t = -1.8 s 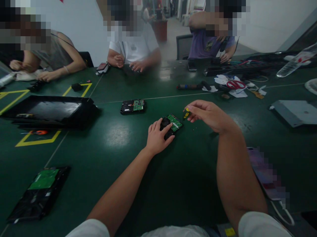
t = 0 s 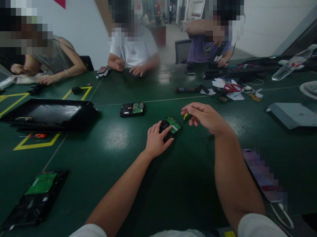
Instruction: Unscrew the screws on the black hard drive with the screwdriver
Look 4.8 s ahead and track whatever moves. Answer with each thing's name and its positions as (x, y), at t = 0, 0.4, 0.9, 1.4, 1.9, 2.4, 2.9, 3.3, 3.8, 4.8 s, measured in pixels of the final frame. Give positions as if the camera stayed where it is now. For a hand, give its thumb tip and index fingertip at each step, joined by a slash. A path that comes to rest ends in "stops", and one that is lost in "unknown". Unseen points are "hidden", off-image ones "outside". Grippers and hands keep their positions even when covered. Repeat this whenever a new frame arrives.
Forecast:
right hand: (185, 108)/(183, 111) (185, 110)/(182, 111) (183, 110)/(181, 113) (185, 112)/(186, 113) (180, 111)/(176, 114) (184, 111)/(184, 114) (183, 109)/(178, 109) (183, 112)/(183, 114) (183, 109)/(180, 110) (183, 112)/(186, 112)

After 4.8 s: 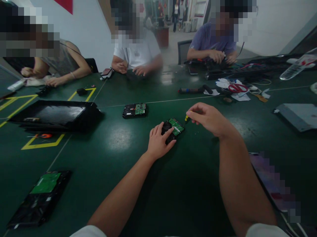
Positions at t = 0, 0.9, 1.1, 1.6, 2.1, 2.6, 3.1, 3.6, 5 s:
right hand: (186, 112)/(189, 113) (184, 113)/(183, 115) (185, 112)/(188, 114) (185, 111)/(181, 112) (186, 112)/(188, 112) (184, 112)/(182, 111) (185, 111)/(184, 114) (183, 113)/(185, 113) (185, 108)/(181, 109)

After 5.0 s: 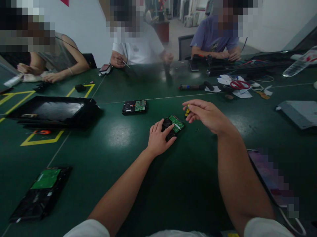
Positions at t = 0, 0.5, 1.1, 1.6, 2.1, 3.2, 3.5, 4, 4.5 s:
right hand: (186, 105)/(182, 106) (185, 107)/(185, 108) (185, 107)/(182, 107) (185, 108)/(185, 106) (187, 106)/(190, 107) (188, 103)/(184, 105) (188, 106)/(186, 106) (186, 107)/(185, 108) (188, 105)/(187, 105)

